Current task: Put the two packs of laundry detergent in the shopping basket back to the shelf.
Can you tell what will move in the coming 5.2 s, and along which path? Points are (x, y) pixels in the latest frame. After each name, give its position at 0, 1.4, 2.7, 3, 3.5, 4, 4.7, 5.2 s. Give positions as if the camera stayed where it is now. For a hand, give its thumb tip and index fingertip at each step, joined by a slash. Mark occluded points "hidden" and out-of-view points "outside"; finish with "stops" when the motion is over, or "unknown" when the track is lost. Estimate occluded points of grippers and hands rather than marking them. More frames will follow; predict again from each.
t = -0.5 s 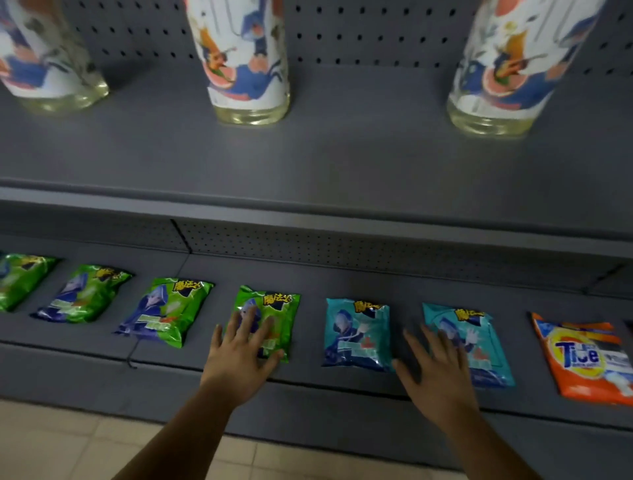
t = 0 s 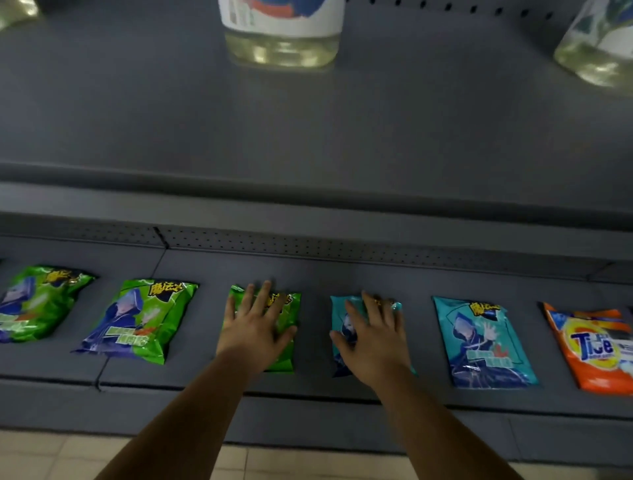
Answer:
green snack packet: (38, 303) (38, 303) (38, 303) (35, 300) (58, 304) (52, 304) (43, 305) (39, 304)
green snack packet: (140, 319) (140, 319) (140, 319) (140, 315) (153, 315) (159, 314) stops
left hand: (293, 325)/(285, 289) (292, 332)/(275, 290) outside outside/(5, 301) (30, 313)/(51, 274) (37, 312)/(67, 279) (41, 314)/(63, 278) outside
right hand: (336, 329)/(347, 297) (334, 334)/(355, 293) (36, 382)/(86, 339) (81, 331)/(110, 298) (78, 322)/(125, 289) (92, 319)/(131, 285) (83, 320)/(130, 284) (37, 314)/(92, 282)

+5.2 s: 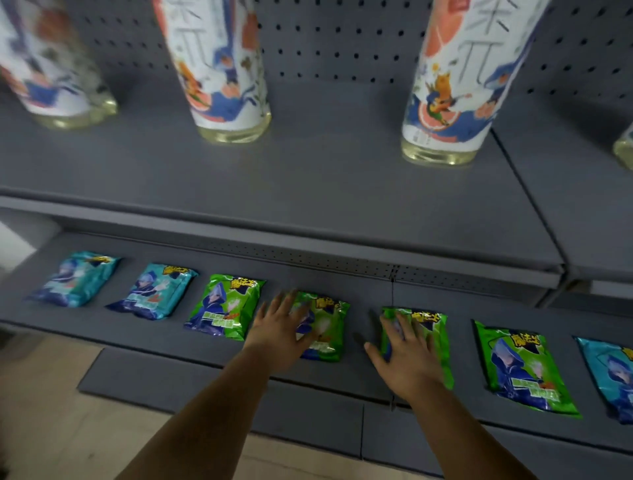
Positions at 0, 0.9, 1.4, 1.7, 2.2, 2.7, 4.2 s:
teal snack packet: (154, 291) (154, 291) (154, 290) (162, 292) (146, 294) (127, 290) (115, 286)
left hand: (318, 330)/(309, 297) (137, 337)/(149, 301) (152, 296)/(157, 270) (165, 298)/(169, 271) (152, 302)/(157, 273) (105, 280)/(110, 253) (65, 276)/(75, 252)
right hand: (368, 341)/(382, 313) (195, 345)/(231, 318) (192, 301)/(210, 280) (195, 305)/(215, 282) (196, 312)/(216, 285) (179, 300)/(202, 276) (81, 290)/(124, 270)

